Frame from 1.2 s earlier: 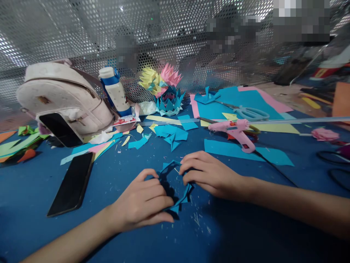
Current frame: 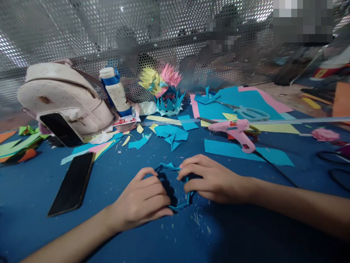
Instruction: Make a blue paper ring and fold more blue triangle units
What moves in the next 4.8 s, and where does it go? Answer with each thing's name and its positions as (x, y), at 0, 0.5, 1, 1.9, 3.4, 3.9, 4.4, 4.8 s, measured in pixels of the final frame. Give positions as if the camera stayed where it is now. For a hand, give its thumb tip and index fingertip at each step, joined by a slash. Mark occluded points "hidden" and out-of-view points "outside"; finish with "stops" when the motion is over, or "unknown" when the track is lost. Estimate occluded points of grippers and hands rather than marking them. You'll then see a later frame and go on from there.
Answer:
left hand: (173, 211)/(171, 204) (173, 210)/(171, 204) (173, 208)/(173, 202) (174, 210)/(172, 203) (171, 210)/(172, 203) (170, 209)/(171, 204) (171, 210)/(172, 205) (174, 219)/(175, 200)
right hand: (195, 182)/(187, 192) (194, 193)/(188, 198) (198, 195)/(192, 199) (192, 191)/(185, 196) (190, 190)/(187, 192) (190, 189)/(188, 191) (189, 194)/(186, 192) (192, 186)/(189, 189)

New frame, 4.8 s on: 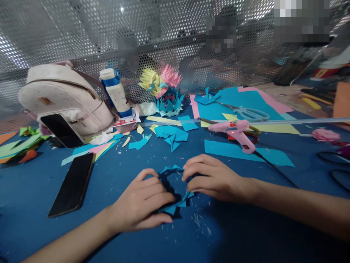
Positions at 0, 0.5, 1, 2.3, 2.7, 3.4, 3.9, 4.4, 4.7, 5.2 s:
blue paper ring: (174, 189) (173, 184) (173, 184) (121, 150) stops
small blue paper square: (177, 134) (177, 134) (177, 134) (177, 134) (187, 126) (182, 176) (186, 191) (187, 194) (186, 197) (185, 197)
left hand: (174, 220)/(175, 201) (172, 201)/(174, 196) (172, 204)/(174, 197) (170, 144)/(170, 136) (187, 126)/(185, 119) (182, 178)/(180, 170) (172, 193)/(179, 180) (182, 212)/(185, 197) (182, 215)/(184, 199) (183, 224)/(187, 205)
right hand: (192, 186)/(189, 190) (190, 190)/(186, 192) (190, 189)/(190, 193) (197, 189)/(190, 197) (199, 193)/(193, 201) (189, 176)/(191, 173) (184, 178)/(193, 185) (186, 181)/(199, 188) (188, 188)/(199, 194) (190, 195)/(188, 195)

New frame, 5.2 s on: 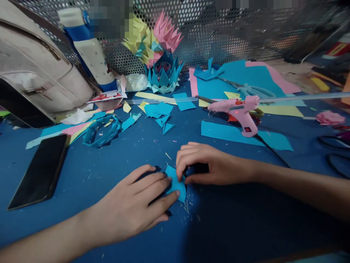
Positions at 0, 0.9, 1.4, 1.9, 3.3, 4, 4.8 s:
left hand: (171, 215)/(178, 192) (172, 215)/(185, 194) (171, 214)/(183, 194) (172, 214)/(183, 194) (174, 228)/(185, 195) (176, 232)/(185, 197) (174, 233)/(186, 195)
right hand: (182, 183)/(180, 183) (171, 180)/(177, 178) (171, 178)/(178, 177) (169, 178)/(177, 176) (171, 183)/(176, 176) (175, 171)/(175, 171) (186, 173)/(188, 172)

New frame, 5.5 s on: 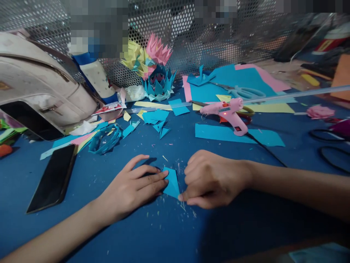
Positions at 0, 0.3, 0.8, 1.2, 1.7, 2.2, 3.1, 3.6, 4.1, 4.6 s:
small blue paper square: (171, 183) (172, 183) (168, 181) (166, 179) (166, 180) (167, 179) (166, 178) (167, 176) stops
left hand: (162, 190)/(170, 183) (164, 193)/(169, 185) (155, 191)/(164, 187) (153, 185)/(160, 185) (154, 223)/(168, 210) (157, 235)/(168, 205) (158, 240)/(169, 202) (159, 229)/(170, 203) (158, 215)/(167, 185) (158, 214)/(168, 186)
right hand: (188, 206)/(189, 205) (184, 197)/(180, 197) (181, 189)/(176, 189) (181, 191)/(176, 191) (182, 187)/(176, 187) (181, 186)/(176, 186) (180, 185)/(173, 184) (175, 185)/(164, 177) (175, 181)/(173, 181) (176, 182)/(171, 179)

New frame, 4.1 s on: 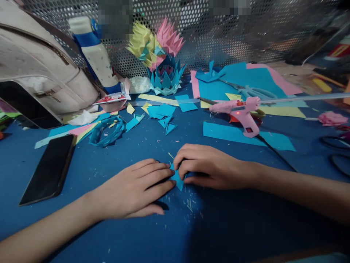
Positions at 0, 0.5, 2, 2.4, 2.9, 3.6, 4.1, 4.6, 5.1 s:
left hand: (167, 217)/(175, 184) (167, 216)/(175, 186) (177, 233)/(188, 204) (180, 238)/(189, 197) (179, 238)/(189, 200) (177, 243)/(189, 206) (177, 243)/(193, 200) (178, 245)/(189, 201) (177, 240)/(188, 203)
right hand: (184, 181)/(181, 181) (186, 182)/(179, 178) (179, 185)/(180, 181) (179, 186)/(179, 181) (179, 185)/(179, 181) (179, 187)/(179, 181) (179, 186)/(180, 182) (179, 186)/(181, 182) (181, 179)/(177, 179)

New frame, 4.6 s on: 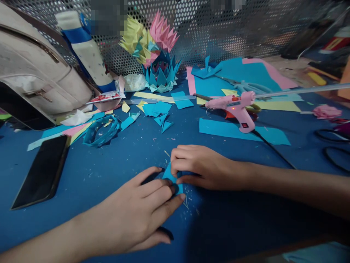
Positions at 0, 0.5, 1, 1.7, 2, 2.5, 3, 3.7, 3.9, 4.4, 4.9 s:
left hand: (174, 242)/(185, 198) (173, 238)/(184, 200) (173, 234)/(186, 199) (170, 208)/(177, 193) (173, 208)/(177, 195) (166, 231)/(174, 215) (166, 231)/(175, 205) (169, 230)/(179, 202) (169, 232)/(178, 203) (162, 244)/(177, 205) (165, 241)/(179, 197)
right hand: (175, 183)/(177, 179) (177, 176)/(173, 177) (189, 177)/(182, 175) (193, 198)/(189, 188) (194, 197)/(188, 188) (194, 196)/(187, 188) (195, 195)/(187, 187) stops

